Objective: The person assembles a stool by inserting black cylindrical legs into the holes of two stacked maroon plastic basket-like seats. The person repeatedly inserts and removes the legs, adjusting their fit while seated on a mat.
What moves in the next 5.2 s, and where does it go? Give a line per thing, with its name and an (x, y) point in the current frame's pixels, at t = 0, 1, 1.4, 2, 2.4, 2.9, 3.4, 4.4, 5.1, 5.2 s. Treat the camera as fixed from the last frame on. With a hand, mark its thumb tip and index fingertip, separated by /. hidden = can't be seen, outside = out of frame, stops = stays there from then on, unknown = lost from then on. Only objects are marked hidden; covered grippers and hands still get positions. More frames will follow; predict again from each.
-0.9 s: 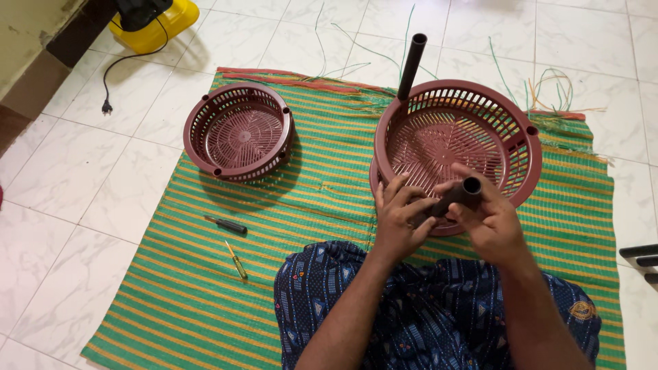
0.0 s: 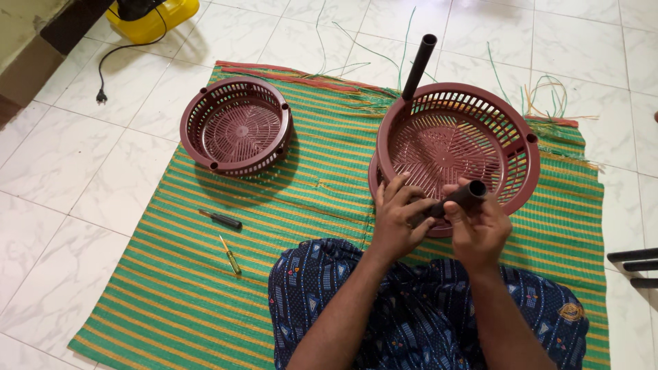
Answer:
stacked maroon baskets with attached black leg: (456, 155) (457, 154) (462, 155) (461, 154) (461, 156) (464, 156) (462, 156) (463, 157) (444, 149) (443, 151)
right hand: (448, 203)/(458, 180) (472, 178)/(452, 190) (470, 175)/(457, 185) (457, 167)/(446, 167) (448, 172)/(441, 159) (444, 177)/(436, 168) (445, 186)/(430, 174) (445, 187)/(435, 178) (445, 167)/(438, 153) (440, 169)/(426, 160)

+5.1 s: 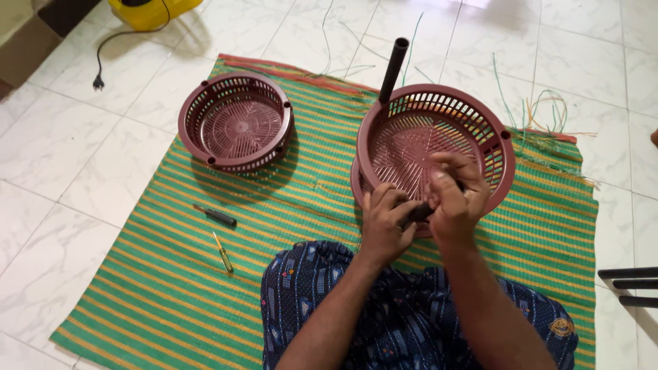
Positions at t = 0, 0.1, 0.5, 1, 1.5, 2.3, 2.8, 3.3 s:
right hand: (434, 174)/(428, 160) (430, 177)/(416, 167) (430, 173)/(422, 166) (422, 177)/(416, 167) (426, 191)/(409, 188) (425, 188)/(412, 183) (427, 187)/(418, 180) (422, 188)/(413, 180)

